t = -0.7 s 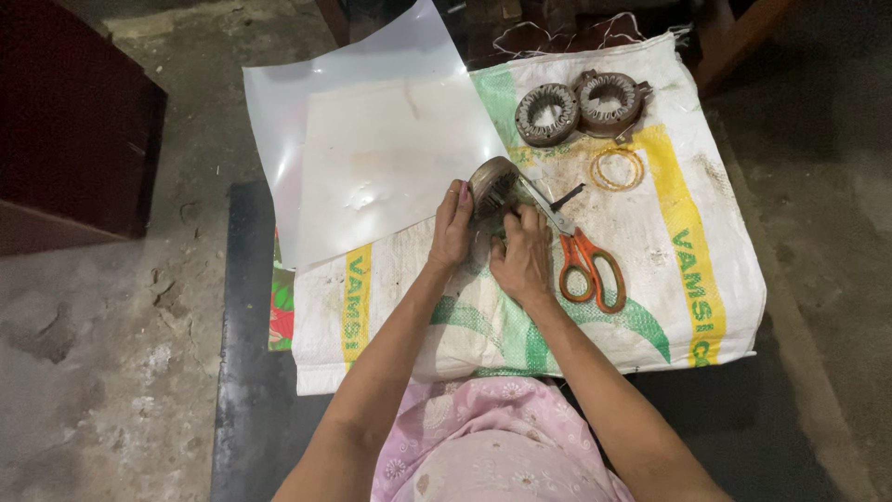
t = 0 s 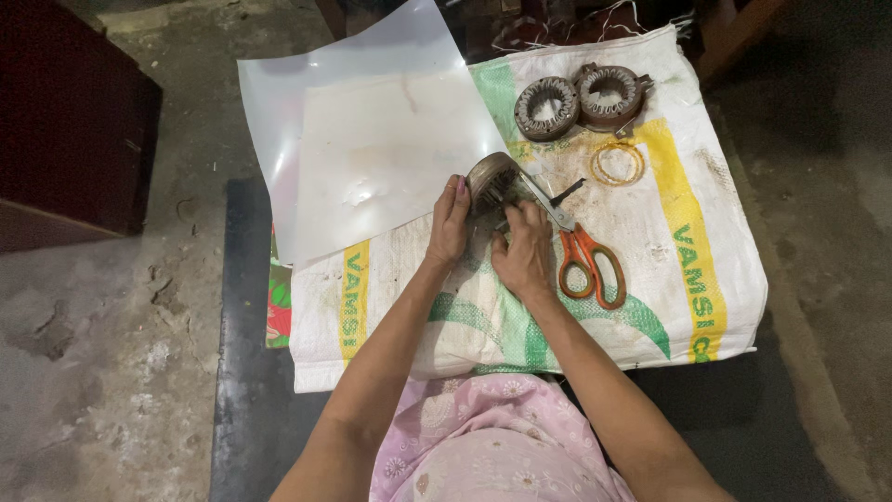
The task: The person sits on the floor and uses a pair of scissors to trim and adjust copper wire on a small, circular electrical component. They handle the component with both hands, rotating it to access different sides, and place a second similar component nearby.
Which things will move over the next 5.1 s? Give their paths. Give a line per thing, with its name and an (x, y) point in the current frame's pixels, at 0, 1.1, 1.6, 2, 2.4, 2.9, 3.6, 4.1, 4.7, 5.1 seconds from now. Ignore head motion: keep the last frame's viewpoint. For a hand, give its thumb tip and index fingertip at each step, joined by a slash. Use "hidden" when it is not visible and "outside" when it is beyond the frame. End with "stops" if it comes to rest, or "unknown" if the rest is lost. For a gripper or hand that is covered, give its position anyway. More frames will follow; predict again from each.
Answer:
right hand: (496, 235)/(510, 207) (521, 213)/(515, 204) (514, 214)/(515, 209) (518, 212)/(511, 209) (497, 236)/(515, 208) (491, 241)/(502, 220) (495, 241)/(505, 216) (507, 216)/(514, 202) (512, 207)/(518, 202) (514, 213)/(513, 207)

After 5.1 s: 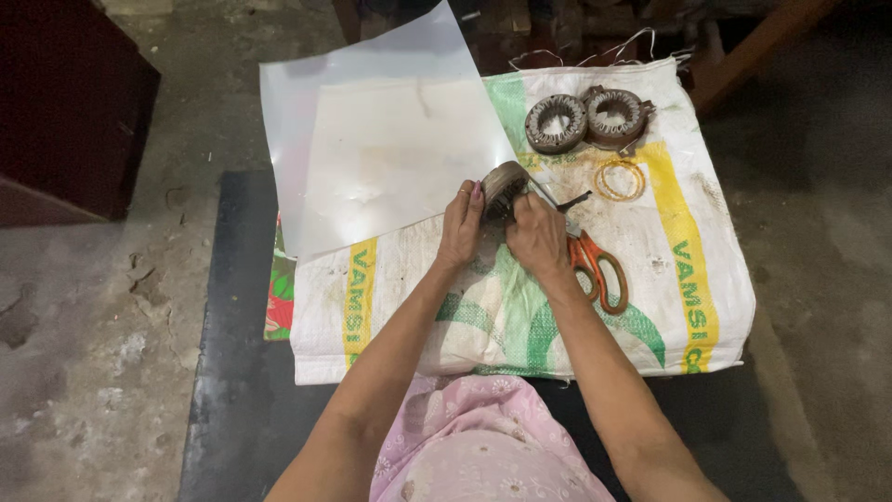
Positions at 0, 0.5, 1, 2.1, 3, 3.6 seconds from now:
small translucent insulation strip: (508, 207) (511, 209) hidden (512, 213) (508, 235) (505, 237)
left hand: (476, 186)/(481, 200) (477, 188)/(479, 201) (490, 194)/(479, 204) (474, 188)/(474, 188) (507, 237)/(502, 236) (499, 235)/(498, 236)
right hand: (521, 220)/(521, 214) (519, 214)/(525, 207) (521, 215)/(526, 202) (524, 217)/(521, 207) (517, 239)/(512, 230) (509, 251)/(507, 232)

